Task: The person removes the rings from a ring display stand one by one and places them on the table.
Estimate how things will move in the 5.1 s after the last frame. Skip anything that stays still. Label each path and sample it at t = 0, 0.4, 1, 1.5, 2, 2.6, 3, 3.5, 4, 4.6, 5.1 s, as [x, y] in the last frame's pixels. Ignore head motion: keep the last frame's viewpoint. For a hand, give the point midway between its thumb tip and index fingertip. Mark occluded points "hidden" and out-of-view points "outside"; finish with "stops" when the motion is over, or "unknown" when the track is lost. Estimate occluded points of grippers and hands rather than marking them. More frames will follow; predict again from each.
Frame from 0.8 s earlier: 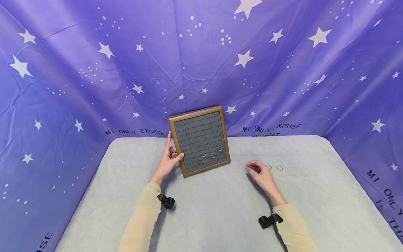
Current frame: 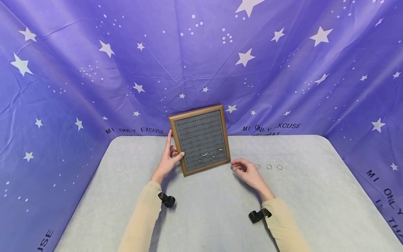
silver ring: [205, 154] [205, 154] [205, 154] [205, 154] [204, 155] [206, 155] [212, 156] [222, 160] [231, 162] [237, 165] [243, 166]
right hand: [235, 167] [229, 167] [221, 161] [211, 159] [207, 157] [210, 158] [215, 158] [226, 162] [235, 164] [240, 166] [246, 168]

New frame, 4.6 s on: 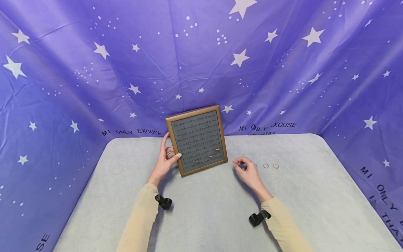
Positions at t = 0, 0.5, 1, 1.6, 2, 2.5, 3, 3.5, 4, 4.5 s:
silver ring: [234, 165] [239, 166] [246, 167] [252, 169] [255, 172] [256, 172] [256, 172] [256, 172] hidden hidden
right hand: [237, 166] [243, 168] [251, 168] [257, 170] [260, 173] [261, 173] [261, 173] [261, 173] [257, 168] [247, 161]

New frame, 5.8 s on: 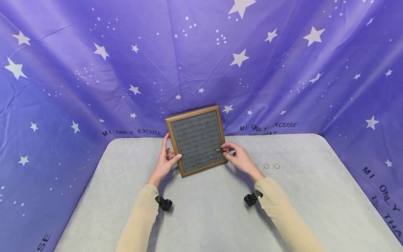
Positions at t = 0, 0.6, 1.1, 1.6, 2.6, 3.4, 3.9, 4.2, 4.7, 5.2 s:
gold ring: [218, 150] [218, 150] [218, 152] [219, 155] [226, 165] [239, 167] [248, 167] [254, 168] [262, 170] [267, 172]
right hand: [226, 151] [222, 153] [222, 154] [223, 156] [231, 170] [244, 171] [253, 172] [258, 171] [266, 173] [273, 175]

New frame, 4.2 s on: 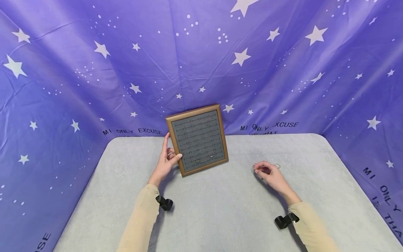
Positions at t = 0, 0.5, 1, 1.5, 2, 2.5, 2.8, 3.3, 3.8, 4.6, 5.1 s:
gold ring: [254, 168] [262, 170] [268, 171] stops
right hand: [258, 171] [267, 173] [273, 175] [274, 175] [274, 174] [267, 168] [257, 166] [236, 165] [217, 165] [203, 163] [201, 164]

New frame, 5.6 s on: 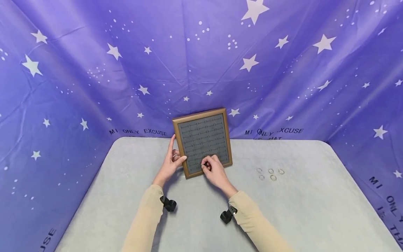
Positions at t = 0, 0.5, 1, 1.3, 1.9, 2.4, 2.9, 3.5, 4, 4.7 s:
thin metal ring: [202, 165] [206, 169] [213, 170] [219, 170] [228, 171] [237, 170] [247, 170] [258, 170] [270, 172] [281, 175]
right hand: [205, 167] [208, 169] [216, 170] [221, 171] [232, 173] [241, 171] [251, 172] [262, 172] [274, 173] [286, 177]

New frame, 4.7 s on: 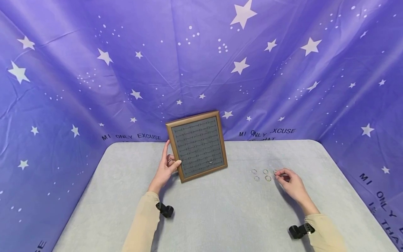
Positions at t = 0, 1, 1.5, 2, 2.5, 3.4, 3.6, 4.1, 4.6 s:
right hand: [280, 177] [283, 181] [285, 178] [286, 172] [272, 174] [244, 174] [240, 173] [233, 171] [226, 168]

